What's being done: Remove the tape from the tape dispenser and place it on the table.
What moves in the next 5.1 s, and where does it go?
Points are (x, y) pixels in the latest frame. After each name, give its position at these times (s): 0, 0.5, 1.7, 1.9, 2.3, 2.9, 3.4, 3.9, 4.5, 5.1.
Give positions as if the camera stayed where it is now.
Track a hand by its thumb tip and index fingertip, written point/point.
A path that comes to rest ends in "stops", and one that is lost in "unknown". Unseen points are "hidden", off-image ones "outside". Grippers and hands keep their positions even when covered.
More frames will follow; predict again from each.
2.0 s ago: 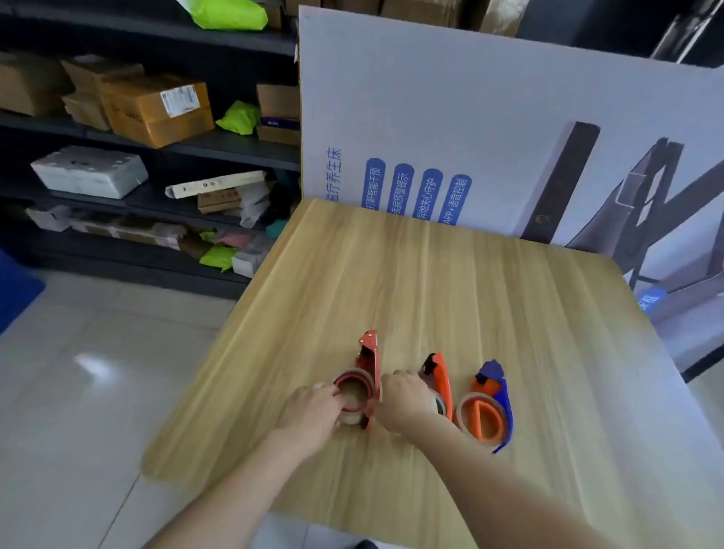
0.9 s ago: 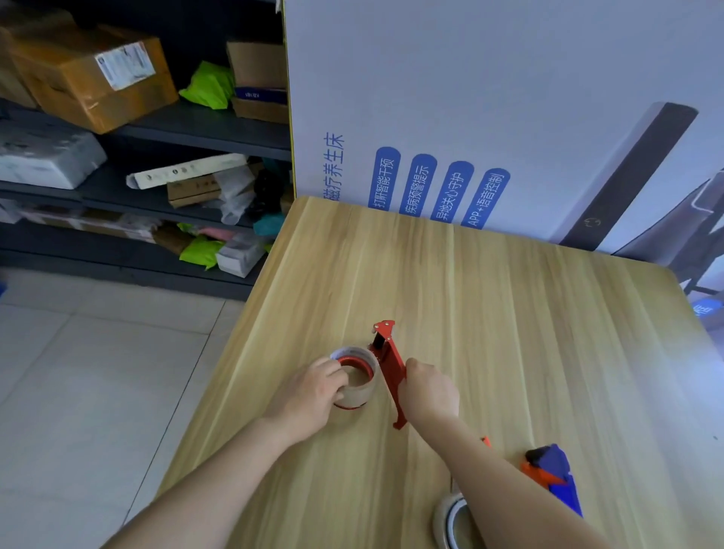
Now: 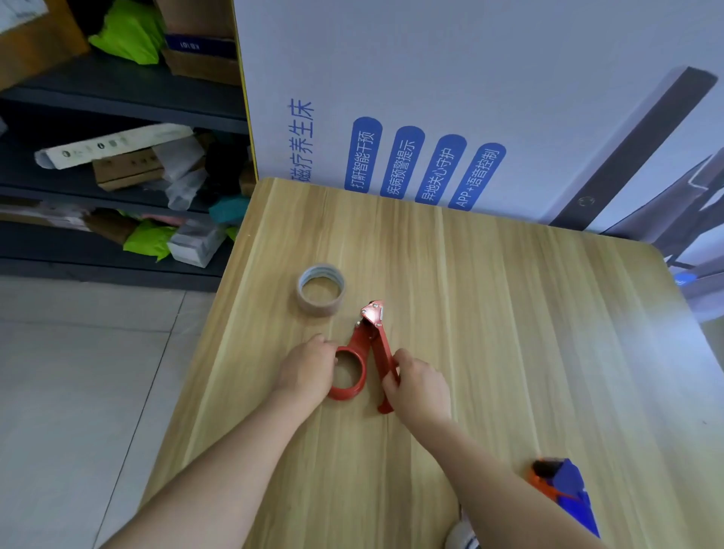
red tape dispenser: (366, 354) (369, 471) outside stops
orange and grey tape dispenser: (464, 534) (464, 534) (497, 539) (491, 527) (495, 495) (548, 413) (544, 387) (530, 365) (582, 356) (567, 346)
whitish tape roll: (459, 538) (459, 538) outside (469, 541) (481, 518) (543, 431) (552, 402) (539, 383) (563, 384) (547, 375)
left hand: (333, 354)/(330, 356) (329, 461)/(331, 471) outside/(471, 542) outside/(474, 527) (482, 508)/(479, 491) (563, 432)/(595, 467) (579, 421)/(597, 427) (586, 402)/(586, 393) (645, 402)/(618, 401) (591, 417)/(591, 404)
right hand: (393, 370)/(395, 371) (382, 480)/(396, 480) outside outside (549, 516)/(533, 520) (584, 451)/(551, 434) (604, 426)/(555, 403) (588, 383)/(540, 375) (611, 376)/(557, 371) (592, 372)/(579, 379)

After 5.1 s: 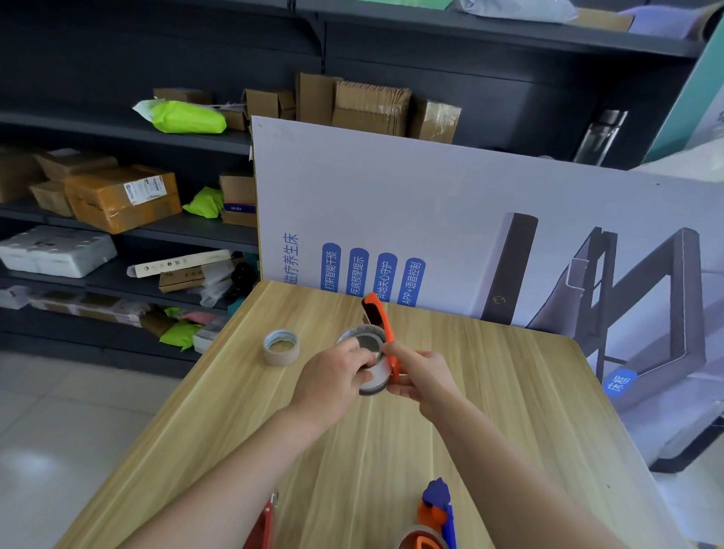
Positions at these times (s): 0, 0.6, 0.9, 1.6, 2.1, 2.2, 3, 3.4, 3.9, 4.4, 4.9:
orange and grey tape dispenser: (379, 342) (385, 364) (376, 382) (366, 408) (362, 438) (359, 460) (348, 542) stops
blue and orange tape dispenser: (434, 516) (434, 516) (434, 516) (434, 516) (434, 516) (434, 516) (447, 545) (442, 532) (460, 489) (458, 442) (447, 425)
whitish tape roll: (364, 357) (360, 355) (335, 356) (346, 366) stops
clear tape roll with red core: (421, 539) (421, 539) (421, 539) (421, 539) (421, 539) (421, 539) outside outside (448, 505) (410, 420) (415, 384)
left hand: (369, 367)/(372, 362) (347, 360)/(343, 363) (326, 357)/(326, 359) (351, 373)/(351, 369) (342, 423)/(349, 419) (340, 444)/(347, 440) outside/(433, 534) outside/(436, 526) (446, 514)/(440, 521) (410, 427)/(413, 424) (420, 399)/(419, 377)
right hand: (380, 349)/(385, 362) (393, 366)/(398, 376) (387, 385)/(392, 395) (381, 408)/(383, 418) (367, 446)/(377, 436) (366, 476)/(374, 457) outside/(463, 545) (452, 548)/(448, 530) (468, 488)/(460, 489) (472, 440)/(470, 440) (463, 427)/(461, 428)

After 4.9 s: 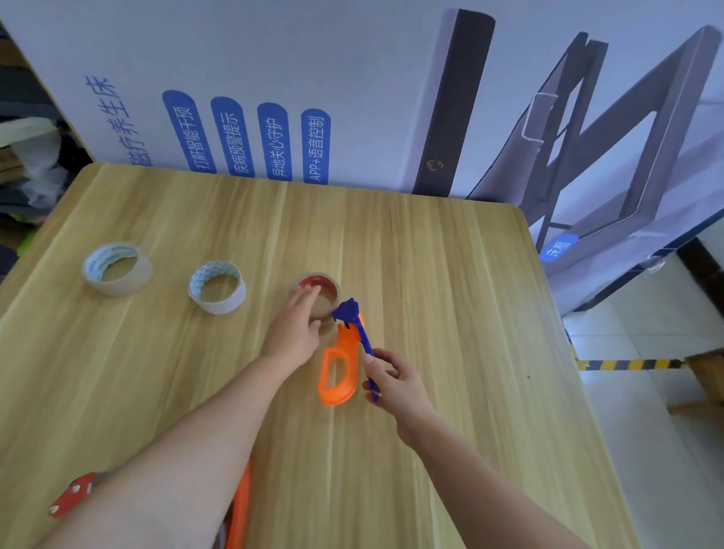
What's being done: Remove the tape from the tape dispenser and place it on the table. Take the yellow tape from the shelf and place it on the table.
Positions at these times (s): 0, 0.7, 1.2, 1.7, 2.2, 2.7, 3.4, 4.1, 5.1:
blue and orange tape dispenser: (346, 354) (341, 433) (338, 498) (330, 510) (330, 510) hidden hidden hidden hidden
left hand: (317, 319)/(317, 289) (319, 426)/(327, 416) (324, 497)/(327, 479) outside outside unknown
right hand: (366, 355)/(367, 351) (356, 450)/(358, 435) (346, 529)/(363, 512) outside/(333, 522) outside unknown

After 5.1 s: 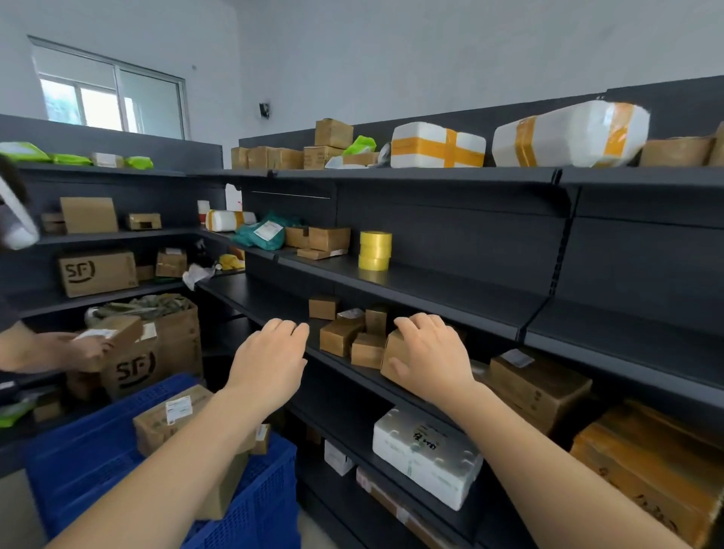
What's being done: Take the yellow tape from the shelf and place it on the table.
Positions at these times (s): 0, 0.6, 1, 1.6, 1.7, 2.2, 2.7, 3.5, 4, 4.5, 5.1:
yellow tape roll: (376, 239) (376, 239) (376, 239) (374, 238) (375, 239) (376, 240) (372, 252) (363, 264) (385, 270) (454, 351) outside
stack of yellow tape rolls: (374, 258) (374, 258) (374, 258) (373, 262) (374, 264) (374, 265) (375, 253) (371, 247) (399, 248) (489, 321) outside
left hand: (311, 351)/(310, 314) (319, 272)/(319, 252) (339, 253)/(338, 241) (358, 231)/(358, 238) (359, 229)/(360, 239) (363, 227)/(368, 236) (360, 235)/(367, 230) (350, 237)/(361, 241) (378, 242)/(383, 235) (451, 301)/(463, 289) outside
right hand: (388, 353)/(394, 318) (363, 273)/(370, 256) (368, 255)/(377, 245) (383, 225)/(394, 237) (384, 226)/(392, 241) (387, 231)/(386, 240) (386, 234)/(376, 243) (360, 240)/(380, 243) (386, 245)/(404, 243) (465, 314)/(493, 315) outside

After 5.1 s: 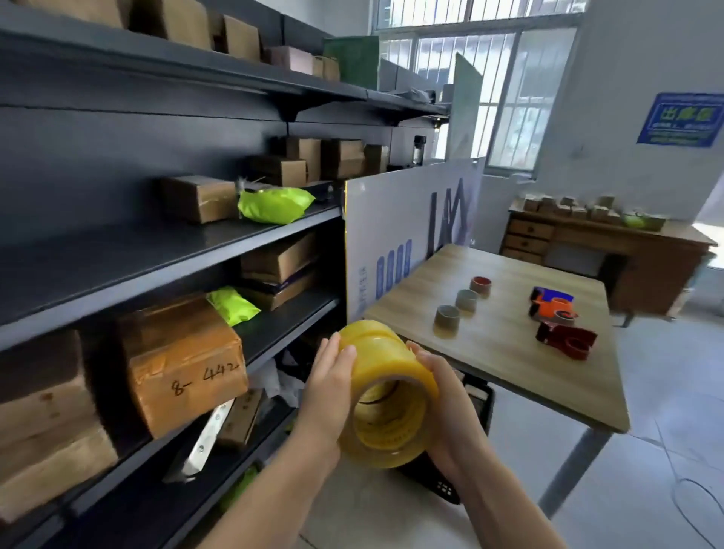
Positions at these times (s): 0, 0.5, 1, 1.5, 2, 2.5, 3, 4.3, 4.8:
yellow tape roll: (388, 415) (537, 356) (662, 359) outside outside (674, 286) (625, 268) (558, 261) (563, 234)
stack of yellow tape rolls: (371, 344) (532, 307) (658, 318) outside (709, 286) (660, 265) (611, 253) (567, 257) (567, 257)
left hand: (349, 340)/(335, 323) (524, 297)/(509, 298) (652, 308)/(641, 312) outside/(707, 313) (700, 286)/(675, 284) (655, 263)/(632, 266) (603, 257)/(597, 261) (547, 254)/(547, 265) (566, 224)/(561, 231)
right hand: (413, 353)/(397, 344) (561, 320)/(541, 321) (690, 328)/(663, 332) outside outside/(717, 291) (678, 266)/(660, 269) (618, 251)/(620, 258) (552, 254)/(547, 258) (554, 235)/(560, 236)

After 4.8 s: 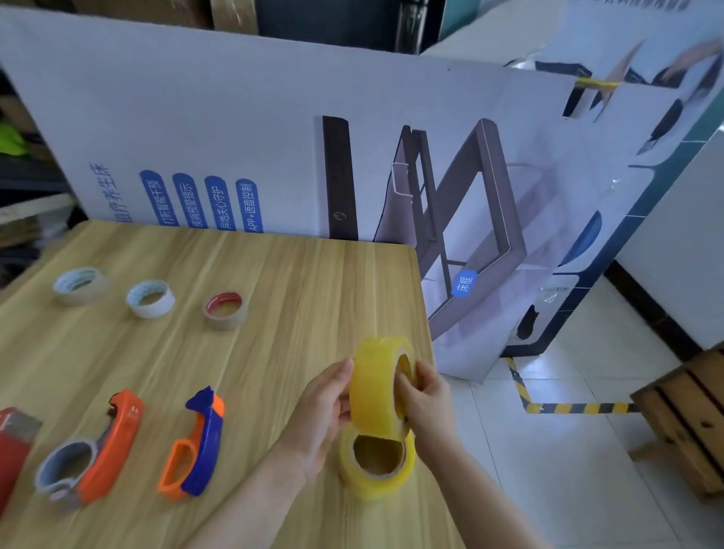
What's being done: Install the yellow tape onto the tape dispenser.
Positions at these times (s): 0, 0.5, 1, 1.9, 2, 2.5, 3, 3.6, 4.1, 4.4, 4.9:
yellow tape roll: (381, 387) (343, 386) (196, 429) outside outside outside outside outside outside outside outside
left hand: (359, 359)/(377, 370) (348, 421)/(358, 395) (198, 471)/(235, 409) outside outside outside/(29, 285) outside/(19, 222) outside outside outside outside
right hand: (390, 370)/(403, 389) (339, 352)/(351, 319) (207, 387)/(182, 422) outside outside outside outside outside outside outside outside

